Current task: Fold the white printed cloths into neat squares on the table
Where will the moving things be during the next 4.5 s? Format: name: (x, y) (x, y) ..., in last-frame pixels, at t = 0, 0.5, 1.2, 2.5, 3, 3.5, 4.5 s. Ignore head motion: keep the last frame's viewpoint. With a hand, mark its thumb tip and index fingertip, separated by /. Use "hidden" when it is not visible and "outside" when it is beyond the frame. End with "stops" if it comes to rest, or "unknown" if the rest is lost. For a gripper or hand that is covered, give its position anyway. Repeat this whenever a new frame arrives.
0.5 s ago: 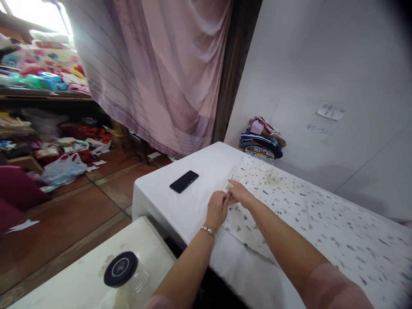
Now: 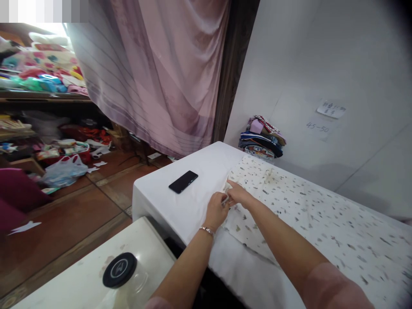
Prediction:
white printed cloth: (303, 218) (298, 211) (298, 212) (276, 187) (275, 184) (272, 181) (273, 179)
left hand: (225, 203)/(227, 200) (204, 193)/(204, 191) (198, 198)/(199, 189) (200, 201)/(206, 194) (200, 201)/(206, 194) (196, 199)/(198, 192) (195, 198)/(199, 193)
right hand: (226, 194)/(227, 180) (221, 196)/(221, 185) (230, 230)/(225, 215) (237, 170)/(236, 165) (238, 170)/(236, 170) (230, 164)/(229, 164) (237, 164)/(238, 162)

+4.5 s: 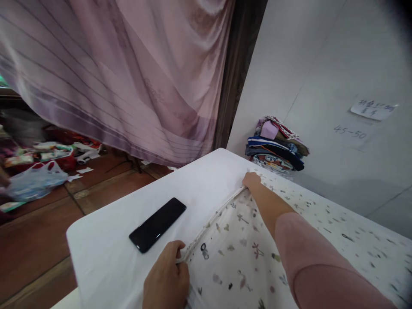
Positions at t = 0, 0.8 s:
white printed cloth: (312, 221) (313, 240)
right hand: (246, 182)/(246, 178) (233, 187)/(234, 178)

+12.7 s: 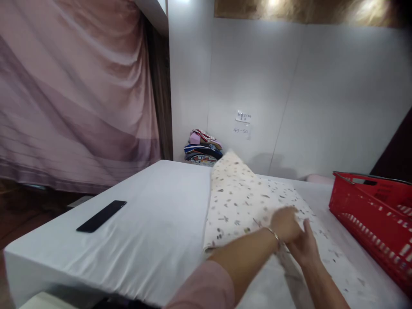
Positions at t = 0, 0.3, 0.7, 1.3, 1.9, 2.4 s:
white printed cloth: (252, 202) (265, 214) (269, 215) (270, 209) (268, 214) (267, 214)
right hand: (300, 218)/(280, 214) (314, 252)/(312, 253) (317, 263)/(318, 259) (346, 235)/(345, 232) (352, 262)/(359, 266) (349, 269)/(366, 280)

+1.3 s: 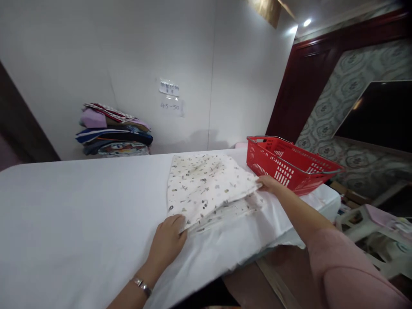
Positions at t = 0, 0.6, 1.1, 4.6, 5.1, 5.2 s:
white printed cloth: (207, 183) (207, 188) (206, 188) (171, 174) (170, 199) (170, 203)
left hand: (182, 231)/(185, 220) (187, 235)/(189, 228) (182, 238)/(188, 228) (104, 202)/(112, 197) (81, 275)/(96, 263) (73, 282)/(89, 268)
right hand: (255, 181)/(254, 179) (258, 195)/(261, 196) (257, 200)/(264, 202) (217, 177)/(218, 177) (225, 207)/(228, 199) (227, 210)/(228, 200)

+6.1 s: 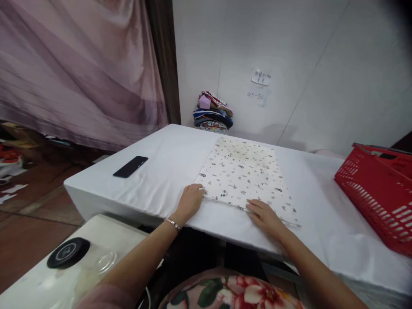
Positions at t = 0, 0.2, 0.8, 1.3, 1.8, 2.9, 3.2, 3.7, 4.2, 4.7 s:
left hand: (201, 196)/(206, 193) (212, 196)/(214, 197) (218, 196)/(222, 194) (224, 191)/(225, 192) (222, 199)/(223, 200) (205, 198)/(209, 199) (189, 193)/(195, 193) (238, 206)/(242, 205) (238, 208)/(247, 205) (273, 217)/(272, 217)
right hand: (252, 214)/(246, 207) (245, 210)/(240, 205) (246, 201)/(241, 196) (250, 193)/(244, 190) (249, 207)/(241, 204) (251, 212)/(242, 208) (250, 212)/(240, 208) (253, 211)/(246, 205) (308, 232)/(296, 215) (298, 218)/(301, 228)

